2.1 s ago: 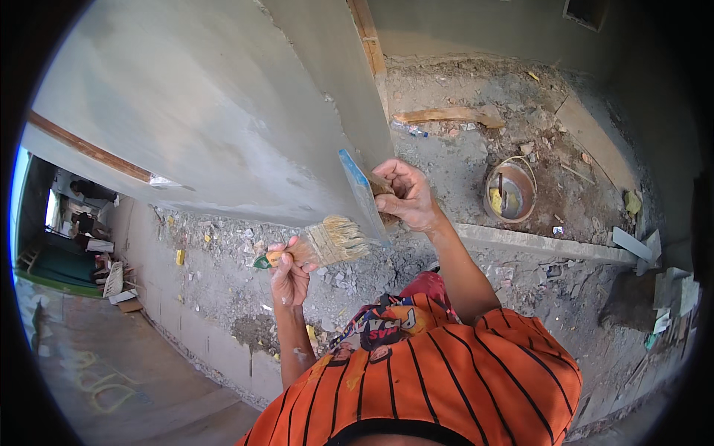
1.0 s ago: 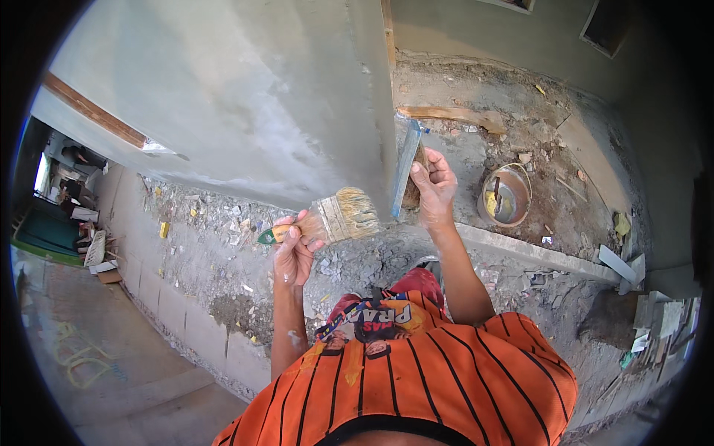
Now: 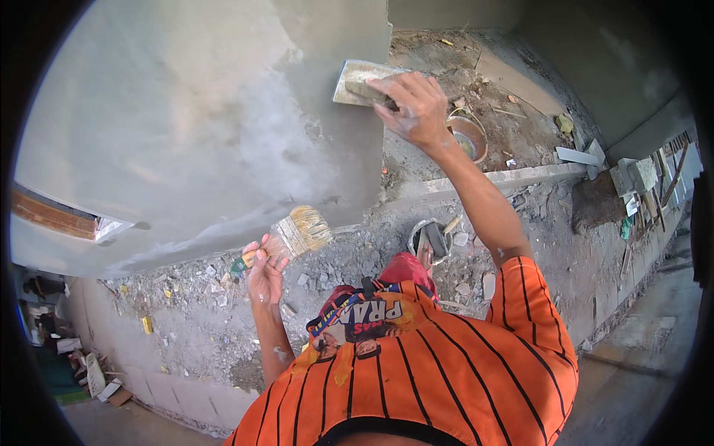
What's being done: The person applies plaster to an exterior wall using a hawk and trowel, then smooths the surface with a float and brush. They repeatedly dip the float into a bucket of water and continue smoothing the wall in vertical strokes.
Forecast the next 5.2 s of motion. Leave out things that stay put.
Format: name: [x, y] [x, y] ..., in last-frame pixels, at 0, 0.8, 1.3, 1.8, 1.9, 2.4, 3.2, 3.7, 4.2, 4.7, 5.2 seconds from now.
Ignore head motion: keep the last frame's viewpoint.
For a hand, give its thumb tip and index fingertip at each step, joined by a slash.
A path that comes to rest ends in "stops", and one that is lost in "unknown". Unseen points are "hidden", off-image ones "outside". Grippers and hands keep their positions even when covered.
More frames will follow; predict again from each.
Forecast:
blue plastering trowel with wooden handle: [370, 86] [366, 123] [352, 189] [452, 113] [456, 37] hidden hidden hidden hidden hidden hidden
wide paintbrush with green-tipped handle: [286, 239] [292, 241] [302, 241] [361, 222] [369, 224] [348, 204] [335, 131] [316, 151] stops
left hand: [258, 252]/[254, 242] [265, 255]/[260, 244] [274, 251]/[270, 240] [339, 235]/[331, 224] [347, 238]/[339, 228] [324, 226]/[314, 217] [304, 151]/[289, 141] [292, 172]/[279, 164] [296, 169]/[283, 161] [295, 176]/[282, 169] [295, 173]/[283, 167]
right hand: [379, 102]/[374, 84] [373, 139]/[364, 127] [360, 177]/[347, 174] [453, 116]/[450, 108] [461, 49]/[465, 27] unknown

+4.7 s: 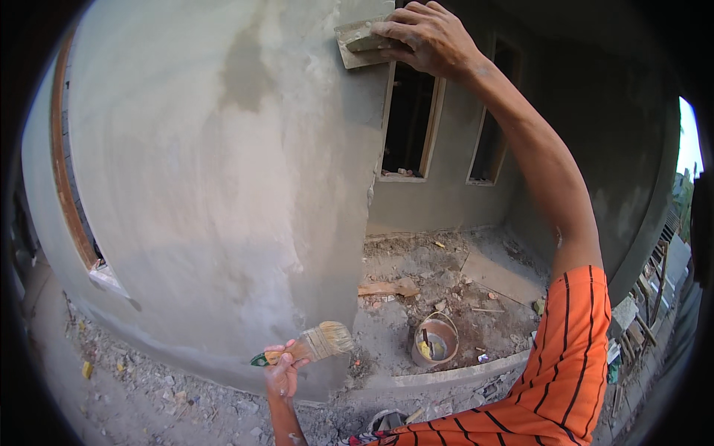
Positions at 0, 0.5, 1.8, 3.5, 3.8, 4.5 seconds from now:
blue plastering trowel with wooden handle: [370, 43] [378, 8] [412, 36] [363, 239] [358, 277] [349, 342]
wide paintbrush with green-tipped handle: [306, 347] [306, 346] [314, 352] [304, 356] [313, 353] [307, 367]
right hand: [383, 37]/[375, 19] outside [374, 33]/[379, 15] [370, 238]/[367, 233] unknown

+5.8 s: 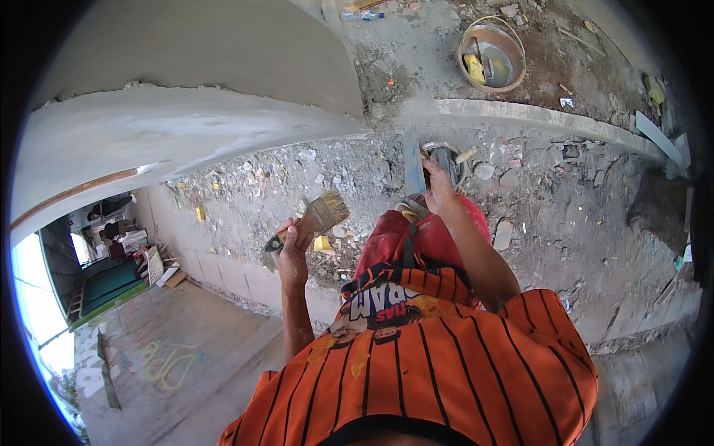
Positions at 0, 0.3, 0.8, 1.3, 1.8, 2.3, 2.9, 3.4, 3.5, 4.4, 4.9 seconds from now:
blue plastering trowel with wooden handle: [414, 163] [423, 173] [405, 187] [371, 169] [393, 121] [195, 48] [144, 62] [132, 56] [129, 35] [137, 59] [148, 74]
wide paintbrush with green-tipped handle: [311, 221] [324, 202] [346, 218] [327, 208] [368, 181] [354, 197] [331, 218] [337, 220] [337, 219] [339, 226] [343, 232]
left hand: [292, 227]/[294, 220] [316, 207]/[316, 200] [338, 224]/[340, 216] [315, 204]/[323, 203] [352, 181]/[358, 180] [339, 204]/[344, 202] [318, 224]/[323, 223] [325, 227]/[329, 226] [323, 226]/[328, 225] [325, 235]/[329, 233] [328, 239]/[332, 237]
right hand: [424, 159]/[415, 154] [433, 169]/[421, 168] [412, 186]/[409, 182] [380, 171]/[379, 169] [397, 105]/[392, 102] [208, 57]/[206, 31] [159, 63]/[149, 46] [145, 63]/[144, 38] [141, 42]/[142, 19] [140, 66]/[145, 39] [157, 72]/[144, 58]

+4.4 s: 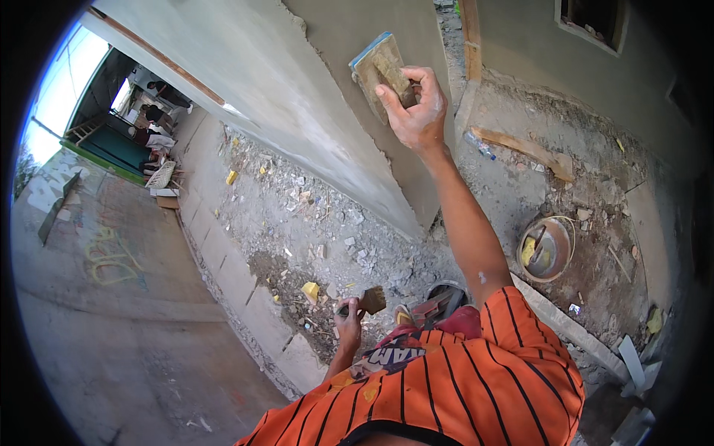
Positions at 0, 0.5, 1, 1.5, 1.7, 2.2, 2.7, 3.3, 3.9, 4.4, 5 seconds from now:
blue plastering trowel with wooden handle: [382, 76] [379, 99] [379, 14] outside outside outside outside outside outside outside hidden
right hand: [378, 84]/[401, 70] [380, 102]/[394, 89] [373, 22]/[402, 13] outside outside outside outside outside outside outside unknown

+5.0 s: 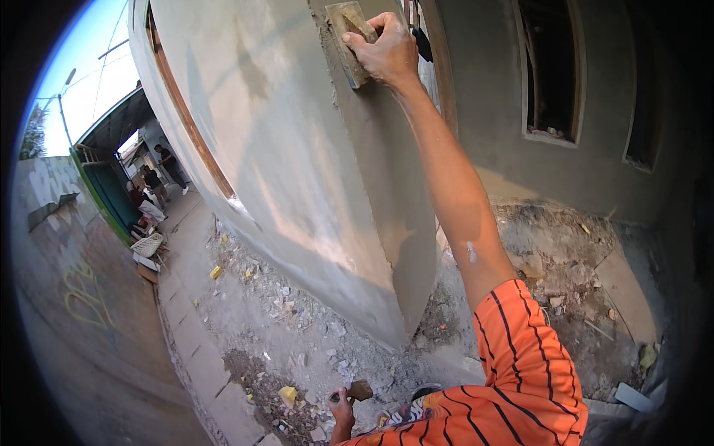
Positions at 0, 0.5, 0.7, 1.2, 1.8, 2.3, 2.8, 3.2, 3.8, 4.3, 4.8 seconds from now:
blue plastering trowel with wooden handle: [354, 41] [432, 189] [429, 282] [457, 241] [347, 85] [362, 17] [368, 16] [328, 25] outside outside outside
wide paintbrush with green-tipped handle: [354, 392] [364, 367] [380, 341] [370, 339] [335, 368] [343, 351] [349, 350] [338, 363] [347, 350] [339, 355] [335, 351]
left hand: [340, 389]/[341, 390] [343, 366]/[344, 365] [350, 342]/[351, 337] [340, 354]/[339, 349] [312, 386]/[311, 383] [321, 365]/[319, 361] [323, 368]/[323, 365] [313, 376]/[311, 374] [320, 364]/[319, 362] [314, 368]/[320, 362] [314, 367]/[320, 359]
right hand: [344, 41]/[370, 33] [443, 177]/[435, 170] [439, 270]/[426, 264] [466, 239]/[454, 234] [361, 97]/[358, 80] [361, 6]/[376, 3] [371, 28]/[383, 11] [347, 41]/[347, 21] outside [341, 3]/outside outside

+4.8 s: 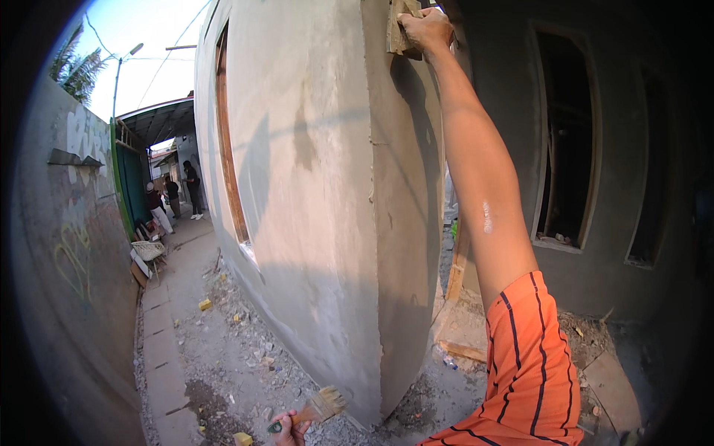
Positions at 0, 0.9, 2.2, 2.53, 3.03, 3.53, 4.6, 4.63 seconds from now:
blue plastering trowel with wooden handle: [404, 27] [390, 78] [408, 374] [399, 339] [387, 369] [416, 322] [417, 317] [411, 332]
wide paintbrush with green-tipped handle: [310, 411] [305, 421] [327, 436] [309, 437] outside outside outside outside
left hand: [286, 420]/[293, 415] [278, 426]/[278, 425] [295, 434]/[295, 431] [277, 432]/[279, 430] outside/[268, 445] outside/[272, 445] outside outside
right hand: [397, 21]/[410, 19] [388, 87]/[381, 73] [409, 372]/[415, 366] [397, 345]/[411, 336] [390, 369]/[399, 364] [408, 331]/[422, 326] [412, 323]/[426, 319] [406, 335]/[419, 331]

